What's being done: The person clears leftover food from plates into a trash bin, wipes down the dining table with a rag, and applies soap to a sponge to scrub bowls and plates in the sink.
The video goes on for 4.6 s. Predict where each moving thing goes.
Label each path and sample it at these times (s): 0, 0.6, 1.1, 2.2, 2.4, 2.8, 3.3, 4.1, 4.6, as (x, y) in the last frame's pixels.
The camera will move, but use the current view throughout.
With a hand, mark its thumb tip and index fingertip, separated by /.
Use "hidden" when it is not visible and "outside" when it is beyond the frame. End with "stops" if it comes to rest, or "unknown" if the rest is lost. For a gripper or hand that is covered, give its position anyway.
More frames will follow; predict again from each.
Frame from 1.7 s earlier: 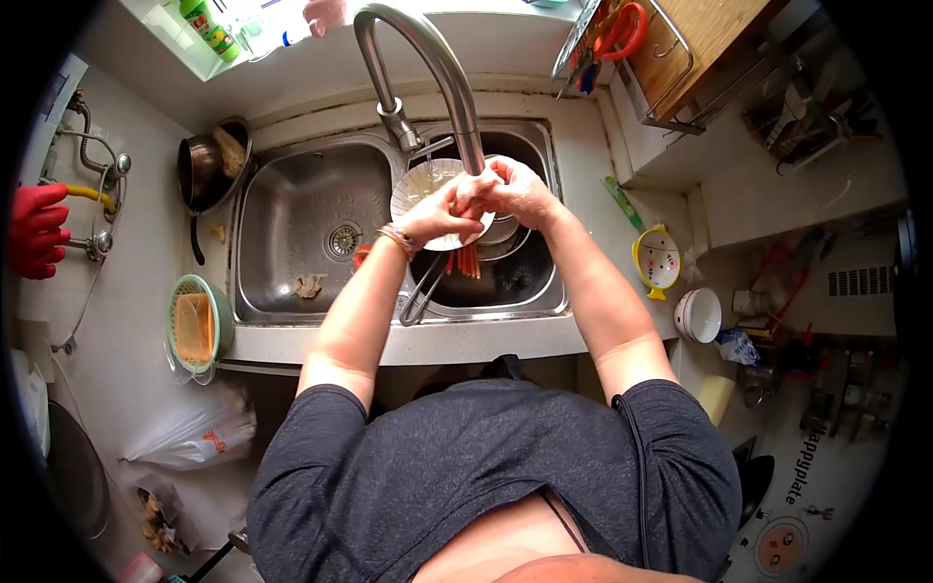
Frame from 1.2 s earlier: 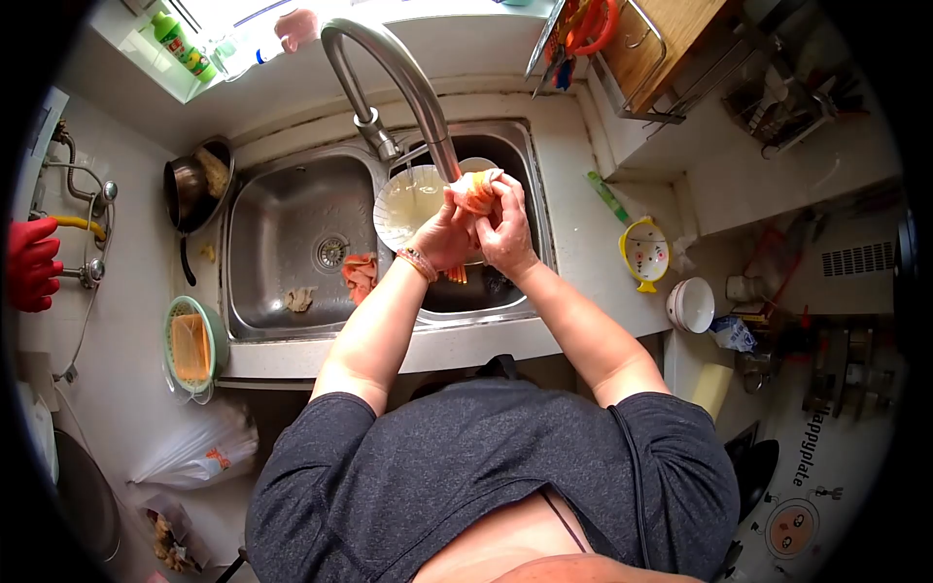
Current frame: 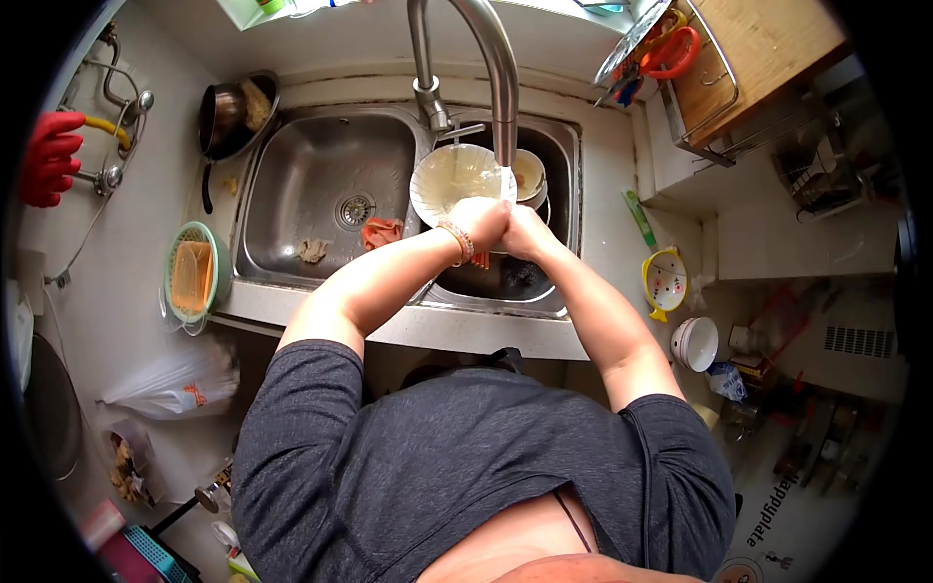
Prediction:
orange rag: (507, 235) (518, 278) (584, 251) (609, 276) stops
large yellow sponge: (704, 415) (704, 415) (704, 415) (717, 465) (717, 452) (674, 451) (600, 362) (574, 292) (599, 255)
left hand: (501, 222)/(496, 223) (517, 265)/(514, 259) (473, 153)/(472, 148) (418, 166)/(416, 154) (418, 203)/(411, 188) (449, 259)/(435, 245) (487, 242)/(499, 236) (433, 161)/(434, 156) (498, 149)/(480, 108)
right hand: (496, 232)/(493, 219) (508, 287)/(515, 285) (576, 254)/(578, 239) (683, 436)/(708, 432) (680, 439)/(707, 432) (652, 417)/(667, 397) (484, 305)/(525, 238) (522, 236)/(525, 218) (567, 257)/(568, 231)

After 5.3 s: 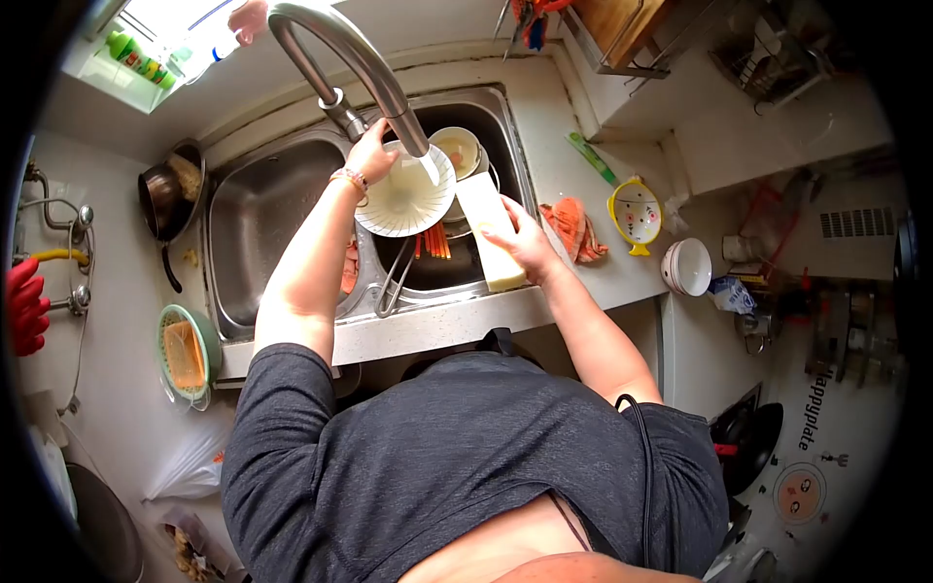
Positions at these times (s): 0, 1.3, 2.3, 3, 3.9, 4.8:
large yellow sponge: (490, 230) (509, 219) (506, 212) (505, 214) (441, 124) (458, 228)
green dish soap bottle: (141, 60) (141, 60) (141, 60) (141, 60) (125, 67) (307, 358)
left hand: (398, 152)/(388, 123) (372, 209)/(373, 202) (381, 219)/(381, 209) (214, 119)/(210, 116) (161, 62)/(146, 68) (342, 295)/(333, 250)
right hand: (482, 230)/(493, 196) (504, 223)/(513, 188) (501, 210)/(509, 179) (503, 218)/(511, 175) (450, 140)/(449, 105) (466, 207)/(436, 208)

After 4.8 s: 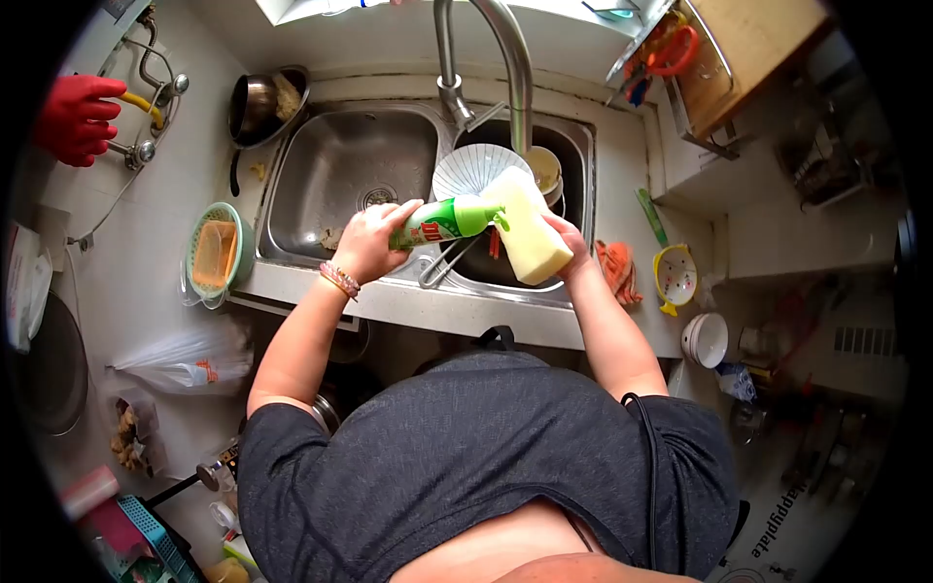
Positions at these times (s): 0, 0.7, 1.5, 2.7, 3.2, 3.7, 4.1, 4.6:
large yellow sponge: (528, 229) (535, 251) (498, 196) (512, 219) (517, 235) (526, 236) (513, 226) (504, 227)
green dish soap bottle: (442, 222) (493, 167) (373, 156) (465, 153) (479, 153) (458, 165) (409, 203) (277, 88)
left hand: (408, 245)/(420, 201) (499, 171)/(522, 157) (349, 160)/(387, 133) (446, 141)/(479, 127) (458, 140)/(478, 131) (422, 150)/(450, 137) (385, 222)/(392, 194) (308, 109)/(296, 86)
right hand: (541, 213)/(514, 206) (548, 232)/(512, 227) (473, 186)/(472, 169) (516, 184)/(510, 182) (528, 200)/(499, 193) (538, 200)/(505, 189) (527, 192)/(494, 192) (520, 186)/(483, 188)

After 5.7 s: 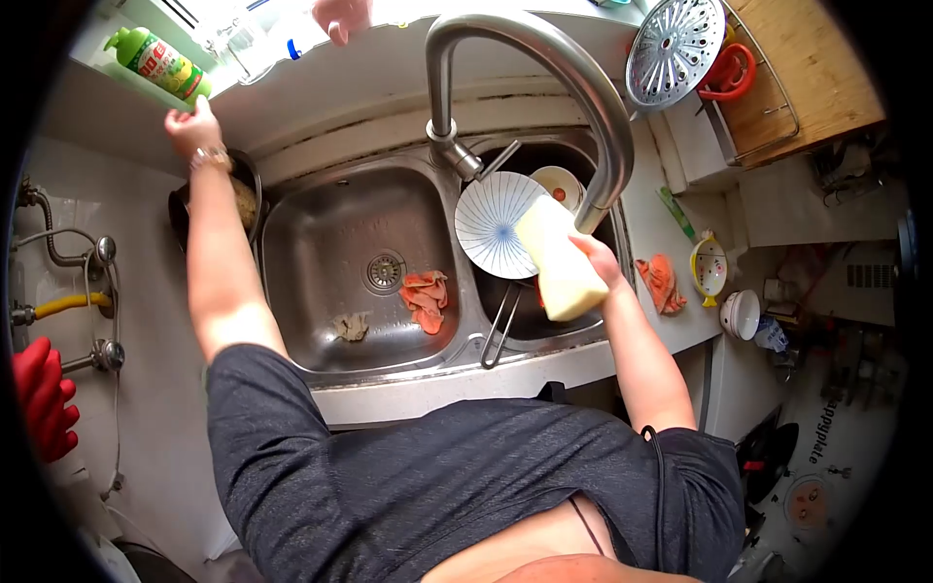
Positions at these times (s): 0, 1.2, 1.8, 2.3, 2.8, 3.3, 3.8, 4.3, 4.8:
large yellow sponge: (560, 259) (521, 288) (552, 338) (559, 300) (568, 297) (575, 286) (561, 304) (538, 250) (553, 276)
white bowl with blue radial stripes: (503, 224) (518, 236) (522, 282) (516, 280) (515, 265) (511, 283) (503, 271) (539, 304) (529, 279)
left hand: (209, 95)/(190, 110) (496, 291)/(490, 260) (511, 341)/(495, 296) (515, 330)/(485, 284) (510, 316)/(490, 273) (498, 326)/(502, 284) (504, 327)/(500, 285) (513, 345)/(513, 301) (525, 325)/(493, 269)
right hand: (568, 232)/(548, 227) (505, 278)/(506, 231) (557, 348)/(521, 329) (558, 318)/(524, 303) (555, 309)/(528, 300) (557, 308)/(538, 298) (551, 320)/(523, 305) (544, 271)/(536, 271) (537, 264)/(525, 252)

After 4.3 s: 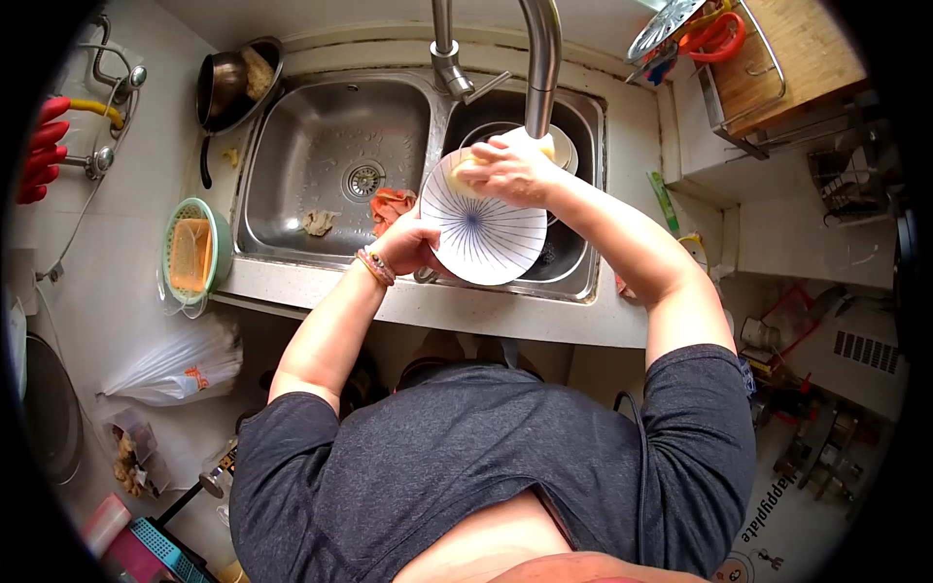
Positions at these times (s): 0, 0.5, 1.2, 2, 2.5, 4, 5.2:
large yellow sponge: (496, 163) (512, 208) (481, 189) (525, 188) (442, 190) (440, 181) (495, 189)
white bowl with blue radial stripes: (483, 217) (482, 195) (488, 190) (471, 185) (444, 163) (402, 187) (403, 185)
left hand: (439, 240)/(456, 204) (460, 230)/(448, 173) (453, 200)/(466, 183) (433, 199)/(434, 179) (418, 209)/(437, 205) (396, 213)/(418, 219) (349, 161)/(395, 156)
right hand: (496, 186)/(489, 184) (498, 191)/(490, 176) (475, 185)/(464, 174) (541, 199)/(523, 187) (447, 224)/(431, 195) (418, 158)/(394, 136) (465, 157)/(453, 144)

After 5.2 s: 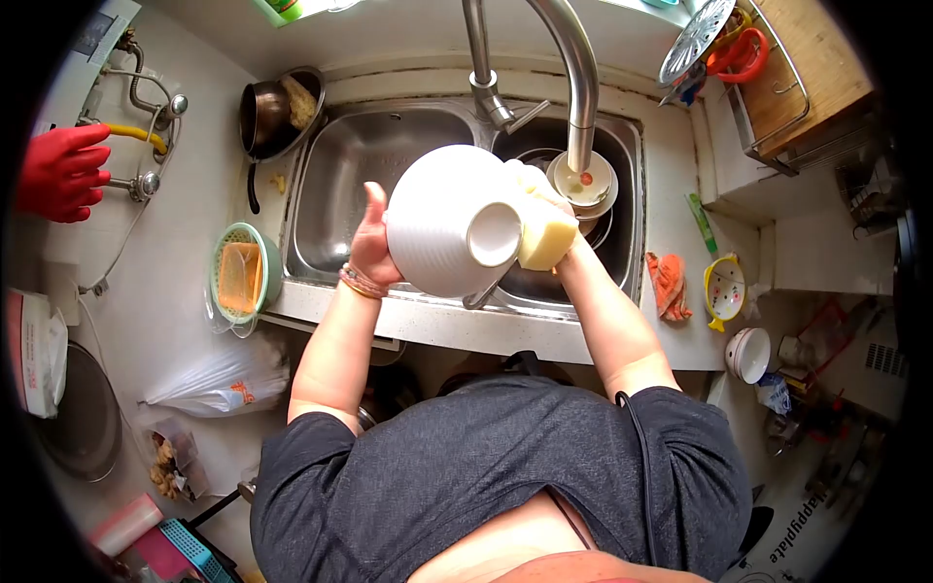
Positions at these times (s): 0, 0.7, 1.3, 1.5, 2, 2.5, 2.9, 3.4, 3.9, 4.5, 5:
large yellow sponge: (541, 222) (490, 204) (467, 241) (490, 228) (466, 225) (430, 243) (432, 240) (534, 242) (584, 272) (624, 270) (632, 294)
white bowl with blue radial stripes: (453, 220) (439, 222) (430, 183) (432, 194) (416, 204) (405, 182) (399, 186) (360, 180) (360, 191) stops
left hand: (401, 198)/(445, 192) (432, 239)/(440, 219) (417, 197)/(422, 180) (416, 212)/(421, 192) (385, 197)/(405, 185) (372, 186)/(392, 173) (376, 193)/(395, 181) (372, 196)/(367, 192) (380, 230)/(379, 217) (554, 180)/(547, 182) (574, 168)/(564, 163)
right hand: (511, 191)/(499, 178) (466, 183)/(432, 161) (476, 213)/(459, 178) (488, 190)/(473, 164) (453, 195)/(437, 177) (417, 239)/(395, 218) (428, 232)/(406, 215) (537, 215)/(519, 193) (594, 253)/(584, 226) (637, 250)/(629, 234) (645, 272)/(646, 251)

